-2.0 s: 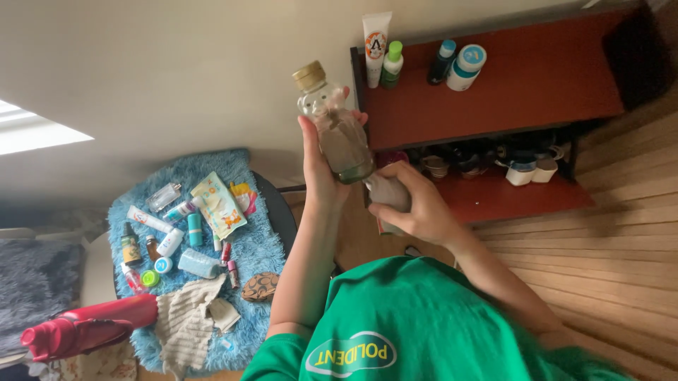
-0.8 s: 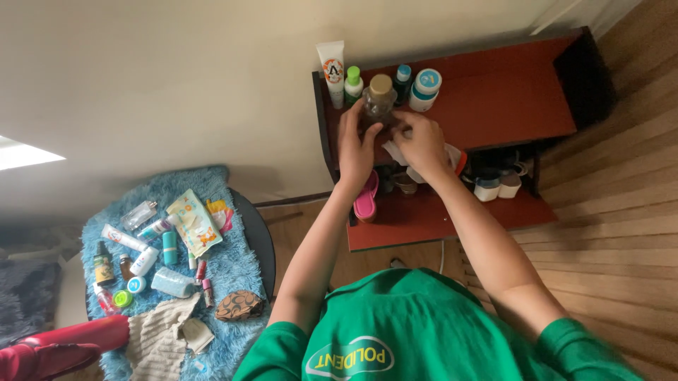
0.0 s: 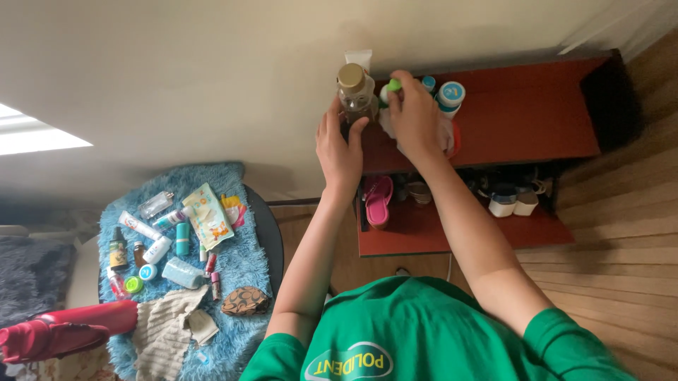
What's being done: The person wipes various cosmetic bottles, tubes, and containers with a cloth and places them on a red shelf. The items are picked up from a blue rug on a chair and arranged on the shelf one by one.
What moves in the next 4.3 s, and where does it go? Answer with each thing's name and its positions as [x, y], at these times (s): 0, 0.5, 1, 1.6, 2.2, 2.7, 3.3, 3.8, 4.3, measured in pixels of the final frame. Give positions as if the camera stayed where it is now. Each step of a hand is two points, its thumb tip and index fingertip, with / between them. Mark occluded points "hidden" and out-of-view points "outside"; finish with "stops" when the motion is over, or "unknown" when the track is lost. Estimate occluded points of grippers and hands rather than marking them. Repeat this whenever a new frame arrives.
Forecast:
clear bear-shaped bottle with gold cap: [357, 97] [374, 110] [362, 104] [371, 90] stops
pale gray cloth with orange trim: [429, 133] [434, 138] [425, 163] [395, 197] [402, 171] [415, 168] [425, 157] [410, 162] [393, 156]
small white bottle with lime green cap: [390, 94] [394, 90] [399, 81] stops
white tube with orange print and black letter: [359, 64] [359, 64] [359, 64] [359, 64] [359, 64] [378, 39] [401, 18] [366, 29] [375, 41]
left hand: [362, 118]/[338, 97] [370, 128]/[355, 104] [365, 126]/[341, 98] [400, 190]/[390, 161] [359, 54]/[349, 33] [382, 24]/[381, 14] outside outside [378, 3]/outside
right hand: [391, 93]/[396, 76] [401, 102]/[404, 64] [376, 147]/[377, 125] [418, 154]/[410, 152] [414, 131]/[411, 132] [424, 131]/[422, 132] [431, 121]/[431, 113] [409, 127]/[408, 122] [373, 124]/[401, 85]

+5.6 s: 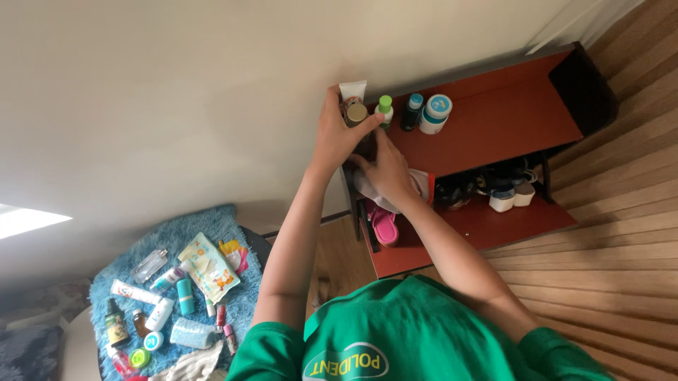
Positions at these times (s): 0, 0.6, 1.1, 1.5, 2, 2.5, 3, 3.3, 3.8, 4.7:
clear bear-shaped bottle with gold cap: [360, 128] [345, 148] stops
pale gray cloth with orange trim: [390, 190] [309, 256] [174, 330] [167, 319] [164, 317] [107, 327] [181, 310] [291, 266] [526, 185] [464, 226]
teal roll-on bottle: [185, 296] [185, 296] [185, 296] [185, 296] [179, 292] [206, 297] [255, 307] [334, 289] [449, 223] [371, 172]
left hand: [381, 117]/[346, 90] [316, 270]/[301, 234] [164, 342]/[152, 334] [137, 350]/[136, 347] [155, 313]/[135, 315] [115, 357]/[105, 344] [213, 348]/[180, 322] [293, 299]/[304, 286] [470, 256]/[466, 228] [384, 187]/[386, 163]
right hand: [352, 157]/[369, 125] [322, 225]/[322, 216] [185, 339]/[176, 304] [173, 312]/[164, 302] [156, 308]/[161, 302] [113, 360]/[105, 337] [170, 331]/[183, 305] [274, 306]/[293, 279] [584, 159]/[543, 156] [455, 238]/[461, 197]

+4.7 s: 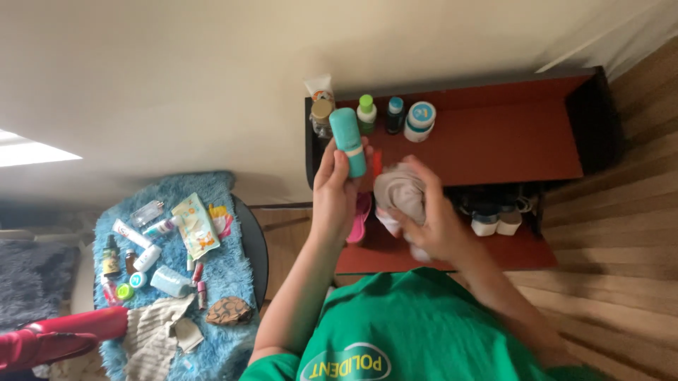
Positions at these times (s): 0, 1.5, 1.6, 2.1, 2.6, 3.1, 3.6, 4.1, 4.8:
pale gray cloth with orange trim: [400, 198] [361, 190] [390, 190] [398, 201] [372, 195] [377, 190] [373, 185] [374, 179] [377, 173]
teal roll-on bottle: [349, 142] [339, 143] [350, 154] [359, 178] [360, 156] [357, 148] [362, 140] [360, 130] [359, 119]
left hand: [334, 149]/[345, 128] [319, 132]/[339, 116] [331, 134]/[347, 127] [344, 144]/[351, 154] [365, 162]/[357, 136] [370, 154]/[358, 131] [354, 125]/[358, 115] [349, 92]/[366, 81] [357, 79]/[360, 82]
right hand: [390, 207]/[403, 170] [377, 213]/[374, 185] [410, 200]/[411, 180] [391, 184]/[395, 168] [363, 174]/[373, 148] [361, 174]/[372, 147] [362, 154]/[373, 129] [357, 151]/[374, 117] [364, 140]/[371, 123]

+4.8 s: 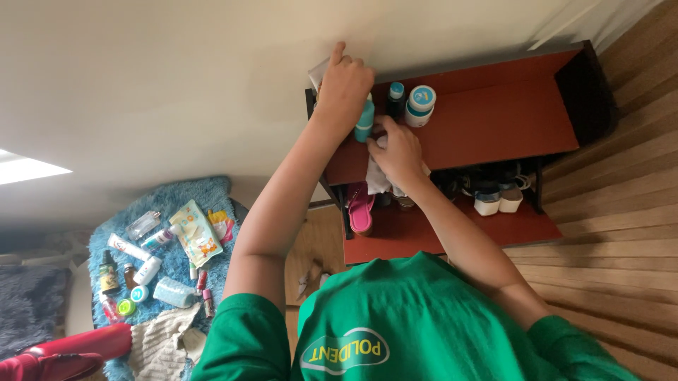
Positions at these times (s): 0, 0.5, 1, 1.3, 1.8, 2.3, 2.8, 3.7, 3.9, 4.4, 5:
clear bear-shaped bottle with gold cap: [326, 121] [326, 121] [326, 121] [326, 121] [326, 121] [326, 121] [338, 114] hidden hidden [325, 133] [325, 133]
pale gray cloth with orange trim: [383, 173] [383, 170] [381, 168] [379, 168] [389, 171] [383, 168] [383, 171] [411, 160] [408, 161] [384, 217] [215, 287]
dark bottle with blue cap: [395, 101] [395, 101] [395, 101] [395, 101] [398, 92] [383, 97] [372, 101] stops
white jar with blue lid: [420, 106] [420, 106] [420, 106] [420, 106] [420, 106] [420, 106] [420, 106] [410, 103] [401, 103] [394, 120] [394, 120]
left hand: [357, 79]/[360, 82] [350, 79]/[350, 88] [349, 77]/[350, 88] [350, 78]/[350, 87] [396, 92]/[403, 75] [377, 84]/[379, 78] [337, 111]/[347, 87] [372, 116]/[378, 95] [376, 118]/[383, 98] [389, 230]/[358, 179] [150, 318]/[162, 303]
right hand: [368, 141]/[374, 123] [363, 137]/[373, 119] [360, 133]/[371, 118] [364, 135]/[373, 111] [390, 134]/[401, 104] [374, 134]/[381, 106] [373, 142]/[381, 126] [406, 121]/[421, 105] [399, 122]/[413, 107] [393, 165]/[394, 174] [244, 260]/[259, 262]

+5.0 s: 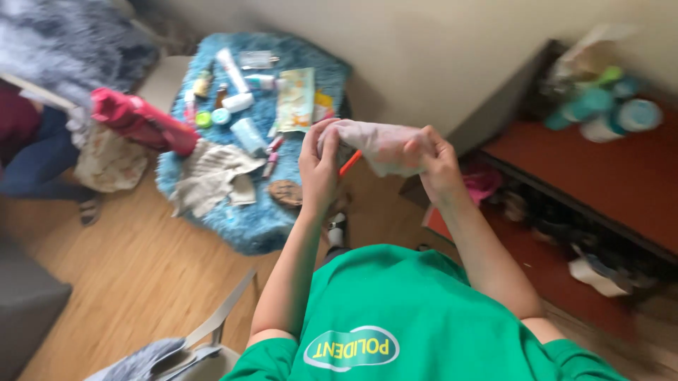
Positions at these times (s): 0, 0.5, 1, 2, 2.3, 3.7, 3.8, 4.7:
pale gray cloth with orange trim: [381, 146] [277, 138] [269, 134] [230, 116] [275, 132] [630, 228] [636, 224] [642, 256]
lip gloss tube with pink cap: [270, 165] [275, 162] [280, 159] [270, 138] [302, 136] [549, 173] [557, 178] [572, 164]
left hand: [329, 128]/[337, 124] [251, 143]/[251, 141] [257, 153]/[254, 153] [237, 139]/[229, 121] [264, 139]/[259, 118] [637, 182]/[641, 199] [637, 180]/[653, 202] [638, 172]/[637, 158]
right hand: [413, 144]/[421, 156] [285, 131]/[284, 125] [288, 112]/[290, 114] [243, 136]/[235, 117] [277, 121]/[275, 114] [603, 251]/[606, 230] [611, 252]/[622, 232] [668, 214]/[662, 218]

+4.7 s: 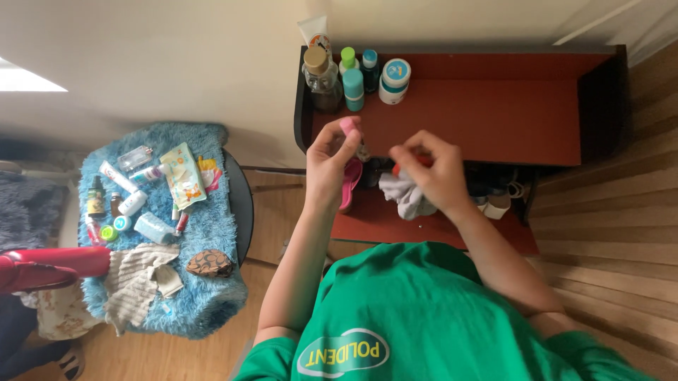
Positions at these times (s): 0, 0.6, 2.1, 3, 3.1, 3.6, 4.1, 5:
pale gray cloth with orange trim: [406, 190] [399, 190] [394, 180] [348, 180] [346, 186] [336, 213] [199, 248] [167, 240]
lip gloss tube with pink cap: [353, 137] [375, 135] [367, 87] [356, 91] [356, 91] [356, 91] [356, 91] hidden
left hand: [354, 133]/[354, 121] [380, 137]/[377, 122] [360, 116]/[358, 106] [333, 159]/[336, 164] [323, 156]/[322, 171] [310, 200]/[302, 201] [174, 235]/[182, 236] [137, 236]/[129, 233]
right hand: [400, 150]/[403, 154] [376, 152]/[381, 132] [365, 100]/[376, 102] [374, 181]/[371, 168] [377, 176]/[376, 171] [342, 200]/[334, 182] [195, 216]/[200, 212] [151, 224]/[155, 210]

